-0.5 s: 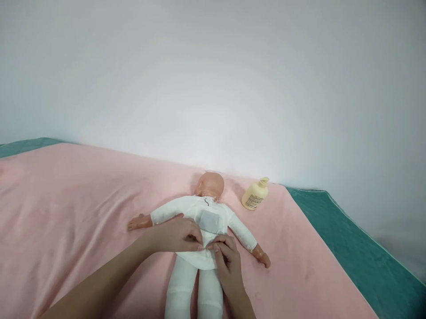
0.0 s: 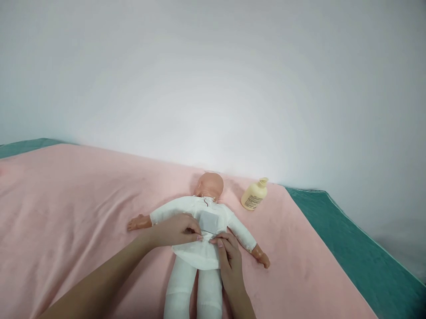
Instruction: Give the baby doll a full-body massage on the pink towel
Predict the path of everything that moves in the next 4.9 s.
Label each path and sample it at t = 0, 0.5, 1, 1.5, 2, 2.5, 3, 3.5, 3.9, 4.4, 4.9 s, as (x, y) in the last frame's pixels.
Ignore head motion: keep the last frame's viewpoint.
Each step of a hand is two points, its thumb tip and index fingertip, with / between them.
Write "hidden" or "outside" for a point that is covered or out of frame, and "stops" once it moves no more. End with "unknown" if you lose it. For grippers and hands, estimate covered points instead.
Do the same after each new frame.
right hand: (220, 240)/(211, 240) (220, 240)/(211, 235) (223, 211)/(215, 215) (213, 210)/(208, 215) (213, 211)/(208, 211) (212, 212)/(209, 205) (217, 214)/(214, 205) (223, 261)/(212, 256) (215, 255)/(206, 264) (220, 253)/(209, 251) (218, 252)/(209, 246)

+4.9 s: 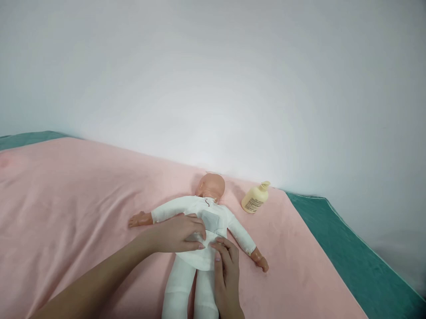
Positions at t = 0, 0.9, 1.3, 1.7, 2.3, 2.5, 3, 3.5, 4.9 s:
left hand: (203, 247)/(206, 245) (202, 239)/(204, 240) (205, 220)/(206, 223) (204, 219)/(207, 213) (209, 203)/(208, 208) (209, 204)/(207, 210) (207, 209)/(209, 208) (206, 209)/(209, 205) (196, 276)/(203, 268)
right hand: (219, 253)/(210, 247) (213, 249)/(210, 238) (227, 220)/(219, 219) (217, 211)/(211, 217) (217, 213)/(211, 211) (216, 212)/(210, 212) (215, 213)/(209, 209) (215, 215)/(212, 205) (214, 261)/(205, 266)

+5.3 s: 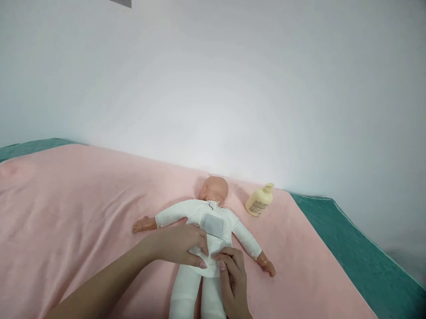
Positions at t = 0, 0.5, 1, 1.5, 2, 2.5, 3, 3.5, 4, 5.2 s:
left hand: (204, 266)/(209, 262) (207, 264)/(210, 256) (205, 263)/(210, 250) (207, 254)/(212, 244) (212, 239)/(213, 240) (211, 221)/(212, 214) (210, 222)/(213, 210) (210, 222)/(213, 210) (210, 222)/(213, 209) (199, 278)/(212, 266)
right hand: (223, 261)/(213, 260) (222, 256)/(213, 254) (220, 255)/(213, 250) (221, 254)/(216, 242) (223, 243)/(216, 238) (219, 209)/(214, 216) (219, 215)/(214, 213) (219, 215)/(214, 211) (220, 217)/(216, 210) (221, 262)/(211, 263)

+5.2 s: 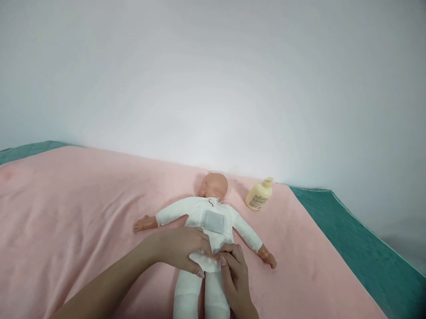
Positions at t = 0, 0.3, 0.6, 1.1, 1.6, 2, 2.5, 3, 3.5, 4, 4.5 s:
left hand: (202, 274)/(214, 261) (202, 268)/(212, 255) (206, 264)/(213, 254) (207, 255)/(212, 249) (209, 244)/(212, 241) (209, 215)/(207, 218) (210, 217)/(212, 212) (210, 217)/(213, 208) (209, 217)/(212, 206) (209, 218)/(212, 205) (214, 232)/(217, 228)
right hand: (223, 257)/(213, 258) (224, 251)/(214, 248) (223, 251)/(214, 247) (223, 249)/(216, 244) (223, 247)/(217, 239) (229, 209)/(222, 212) (220, 210)/(215, 215) (220, 212)/(214, 210) (219, 213)/(215, 207) (220, 213)/(214, 207) (236, 245)/(225, 241)

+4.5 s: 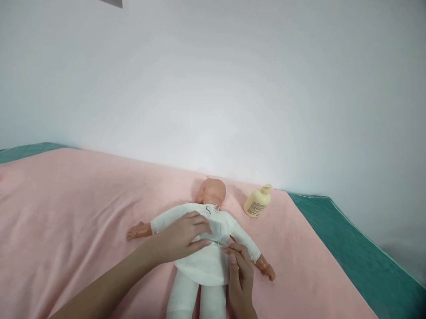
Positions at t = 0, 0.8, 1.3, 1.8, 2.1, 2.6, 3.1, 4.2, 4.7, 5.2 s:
left hand: (210, 242)/(214, 237) (204, 277)/(210, 275) (208, 269)/(211, 266) (206, 255)/(209, 256) (208, 249)/(211, 252) (209, 235)/(207, 241) (204, 222)/(208, 218) (205, 224)/(208, 212) (205, 224)/(208, 212) (212, 265)/(212, 261)
right hand: (233, 255)/(221, 250) (217, 265)/(207, 272) (218, 257)/(208, 257) (222, 254)/(213, 254) (221, 255)/(215, 247) (222, 237)/(215, 239) (218, 218)/(213, 223) (216, 221)/(212, 213) (219, 221)/(214, 214) (229, 264)/(215, 261)

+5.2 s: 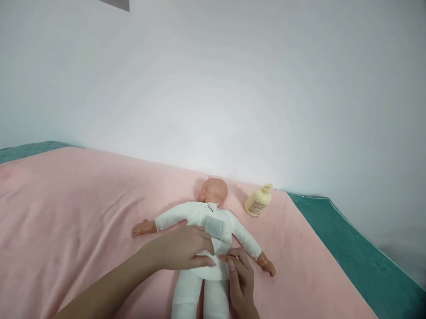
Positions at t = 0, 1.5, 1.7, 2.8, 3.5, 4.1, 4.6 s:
left hand: (216, 260)/(215, 257) (208, 259)/(211, 250) (208, 257)/(211, 251) (208, 221)/(212, 215) (207, 222)/(210, 210) stops
right hand: (231, 260)/(218, 257) (223, 249)/(214, 246) (222, 249)/(213, 248) (224, 220)/(218, 220) (219, 218)/(215, 214) (217, 218)/(214, 210) (221, 220)/(217, 210)

